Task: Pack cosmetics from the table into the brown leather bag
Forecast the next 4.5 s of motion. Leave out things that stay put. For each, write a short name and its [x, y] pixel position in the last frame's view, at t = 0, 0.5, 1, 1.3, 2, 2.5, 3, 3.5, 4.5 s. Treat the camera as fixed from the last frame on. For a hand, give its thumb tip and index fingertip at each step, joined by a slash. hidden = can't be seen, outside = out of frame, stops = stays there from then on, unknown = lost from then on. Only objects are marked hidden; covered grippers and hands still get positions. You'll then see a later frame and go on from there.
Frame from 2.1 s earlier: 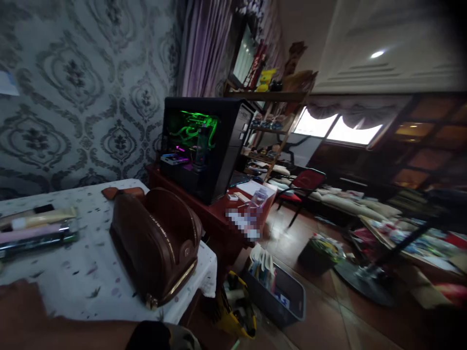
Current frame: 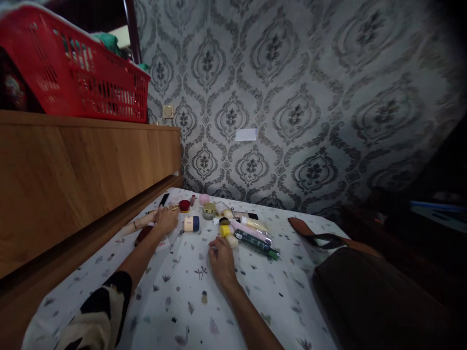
beige bottle with navy cap: [191, 224] [191, 224] [191, 224] [191, 224] [191, 224] [191, 224] [192, 234] [193, 222] [205, 261]
right hand: [212, 249]/[207, 246] [212, 249]/[208, 246] [211, 248]/[207, 247] [211, 248]/[207, 247] [212, 250]/[207, 247] [211, 250]/[206, 247] [211, 249]/[206, 247] [212, 250]/[206, 245] [224, 249]/[216, 246]

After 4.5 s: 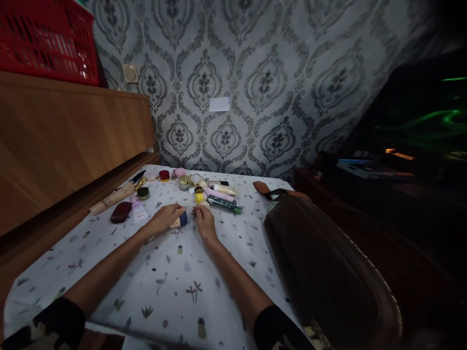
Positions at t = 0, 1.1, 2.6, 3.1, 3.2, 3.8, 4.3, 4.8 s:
beige bottle with navy cap: [179, 220] [212, 253] [205, 243] [204, 242] [203, 243] [202, 242] [203, 244] [206, 247]
left hand: [185, 207]/[184, 212] [210, 263]/[212, 232] [213, 256]/[205, 237] [210, 255]/[204, 238] [211, 257]/[204, 238] [211, 257]/[205, 238] [212, 258]/[205, 238] [212, 262]/[207, 239]
right hand: [198, 210]/[192, 210] [214, 234]/[206, 239] [210, 240]/[209, 235] [212, 249]/[209, 226] [212, 246]/[209, 226] [212, 248]/[208, 228] [214, 241]/[210, 228] [214, 236]/[211, 240]

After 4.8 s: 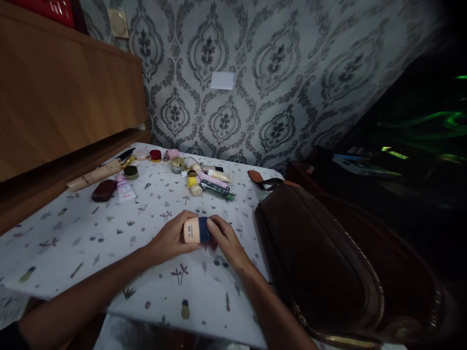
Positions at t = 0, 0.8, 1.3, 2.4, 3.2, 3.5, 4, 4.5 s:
beige bottle with navy cap: [197, 230] [197, 230] [198, 229] [202, 233] [395, 267] hidden outside [374, 247]
left hand: [201, 245]/[198, 222] [202, 243]/[201, 221] [199, 242]/[199, 218] [202, 244]/[200, 220] [300, 253]/[296, 215] [356, 287]/[383, 246] [325, 270]/[339, 238] [305, 265]/[298, 246]
right hand: [206, 220]/[201, 224] [201, 224]/[197, 221] [202, 222]/[197, 221] [199, 235]/[198, 223] [356, 273]/[358, 210] outside/[459, 233] [456, 265]/[433, 241] [332, 244]/[337, 225]

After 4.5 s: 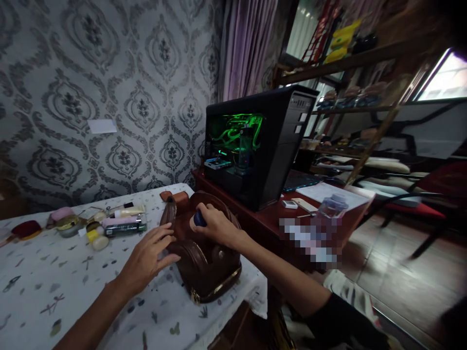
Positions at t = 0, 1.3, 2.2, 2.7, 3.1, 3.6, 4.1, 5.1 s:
beige bottle with navy cap: [198, 220] [187, 213] [185, 212] [185, 212] hidden hidden hidden hidden
left hand: [179, 254]/[178, 242] [181, 250]/[181, 239] [184, 249]/[185, 232] [186, 248]/[185, 221] [174, 256]/[170, 221] [108, 249]/[107, 234] [79, 252]/[78, 243] [77, 222]/[73, 217]
right hand: [196, 227]/[197, 213] [184, 223]/[190, 209] [186, 203]/[188, 193] [187, 207]/[185, 202] [177, 228]/[178, 228] [123, 285]/[118, 289] [88, 269]/[83, 272] [92, 271]/[85, 274]

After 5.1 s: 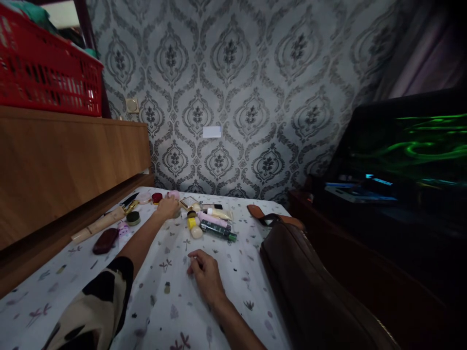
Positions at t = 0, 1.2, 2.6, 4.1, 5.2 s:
frosted glass jar with gold lid: [176, 209] [155, 216] [188, 291] [220, 291] [219, 280]
left hand: [182, 206]/[179, 201] [159, 210]/[157, 206] [191, 307]/[189, 266] [229, 321]/[224, 270] [215, 271]/[214, 269]
right hand: [192, 260]/[186, 258] [192, 260]/[185, 258] [200, 250]/[195, 249] [228, 268]/[223, 281] [234, 265]/[221, 263]

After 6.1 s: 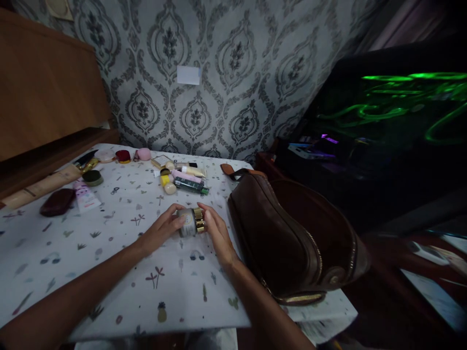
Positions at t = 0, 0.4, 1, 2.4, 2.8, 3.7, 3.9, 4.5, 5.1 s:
frosted glass jar with gold lid: [191, 222] [193, 225] [193, 221] [189, 228] [188, 227] [209, 212] [252, 197] [319, 203] [299, 204]
left hand: [186, 215]/[187, 213] [188, 219]/[187, 213] [190, 222]/[187, 211] [194, 241]/[190, 217] [193, 241]/[191, 216] [216, 216]/[219, 193] [261, 197]/[268, 171] [346, 201]/[334, 174] [303, 213]/[292, 191]
right hand: [205, 210]/[195, 205] [209, 209]/[195, 212] [199, 213]/[194, 212] [195, 214]/[191, 225] [196, 214]/[190, 222] [216, 197]/[204, 199] [261, 179]/[247, 181] [319, 190]/[321, 188] [314, 196]/[308, 195]

